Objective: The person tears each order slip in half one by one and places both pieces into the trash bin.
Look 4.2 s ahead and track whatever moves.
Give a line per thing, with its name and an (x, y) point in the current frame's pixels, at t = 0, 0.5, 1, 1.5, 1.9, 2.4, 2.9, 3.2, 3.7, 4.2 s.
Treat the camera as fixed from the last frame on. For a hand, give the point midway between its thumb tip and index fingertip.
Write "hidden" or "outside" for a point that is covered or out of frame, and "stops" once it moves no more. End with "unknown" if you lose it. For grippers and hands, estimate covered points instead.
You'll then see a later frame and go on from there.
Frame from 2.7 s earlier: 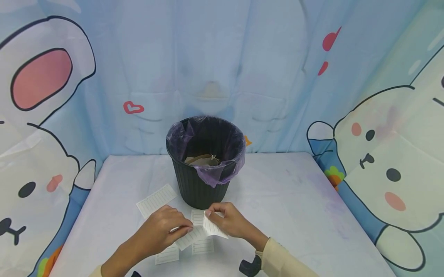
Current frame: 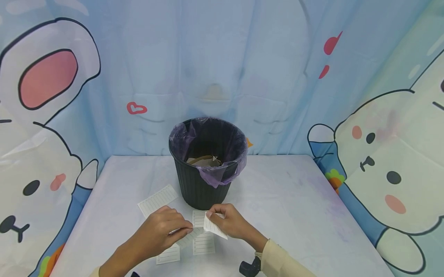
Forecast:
white paper order slip: (203, 231) (203, 230) (203, 230) (204, 231) (205, 230) (228, 205) (229, 154) (225, 145) (193, 147) hidden
left hand: (205, 227) (205, 226) (205, 226) (206, 227) (206, 224) (196, 182) (197, 144) (201, 141) (203, 140) (201, 146)
right hand: (221, 215) (222, 214) (221, 213) (222, 214) (225, 212) (238, 192) (242, 142) (238, 132) (235, 134) (263, 129)

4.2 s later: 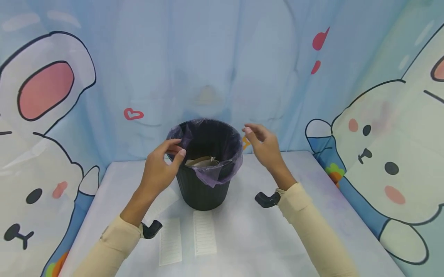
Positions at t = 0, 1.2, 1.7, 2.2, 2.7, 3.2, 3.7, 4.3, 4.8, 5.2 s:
white paper order slip: (205, 232) (205, 232) (205, 232) (197, 231) (193, 218) (194, 214) (195, 215) (190, 237) (189, 231) (187, 232)
left hand: (196, 148) (207, 210) (206, 213) (200, 215) (193, 211) (189, 210) (187, 199) (205, 222) stops
right hand: (257, 128) (285, 163) (275, 171) (250, 193) (218, 212) (217, 215) (219, 218) (211, 231) (207, 221) (207, 219)

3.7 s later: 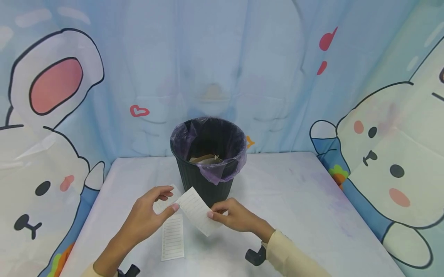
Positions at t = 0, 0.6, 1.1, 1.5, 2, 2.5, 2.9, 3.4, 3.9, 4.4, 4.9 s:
white paper order slip: (198, 212) (193, 233) (193, 228) (191, 229) (194, 228) (196, 226) (196, 224) stops
left hand: (191, 196) (208, 219) (207, 219) (207, 217) (207, 215) (207, 212) stops
right hand: (221, 216) (214, 228) (209, 219) (210, 216) (211, 214) (210, 211) (210, 211) (210, 210) (213, 208) (214, 211) (215, 211)

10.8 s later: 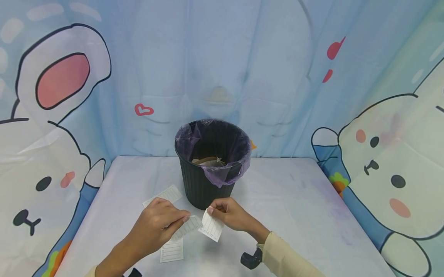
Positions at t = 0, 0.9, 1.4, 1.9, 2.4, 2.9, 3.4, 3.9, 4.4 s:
white paper order slip: (203, 226) (214, 217) (227, 166) (226, 141) (201, 148) hidden hidden hidden hidden
white paper order slip: (172, 249) (172, 249) (172, 249) (172, 249) (172, 249) (172, 249) (172, 249) (172, 249) (177, 236)
left hand: (203, 215) (201, 198) (205, 152) (207, 132) (213, 137) (205, 146) (193, 199) (186, 216) (184, 214)
right hand: (221, 211) (225, 204) (240, 157) (242, 134) (239, 138) (247, 135) (265, 169) (256, 195) (247, 201)

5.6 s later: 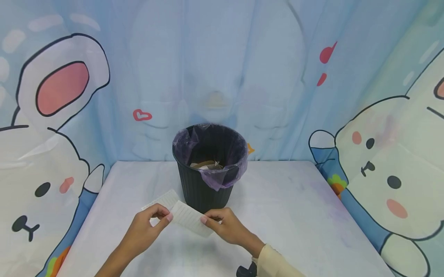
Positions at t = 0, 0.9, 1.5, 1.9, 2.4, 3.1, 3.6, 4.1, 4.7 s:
white paper order slip: (193, 219) (191, 242) (192, 246) (194, 240) (195, 238) (194, 241) (194, 241) (194, 238) (195, 237)
left hand: (186, 213) (201, 232) (204, 233) (205, 230) (205, 229) (205, 227) stops
right hand: (214, 218) (210, 233) (209, 231) (212, 227) (212, 225) (211, 225) (210, 226) (210, 223) (211, 222)

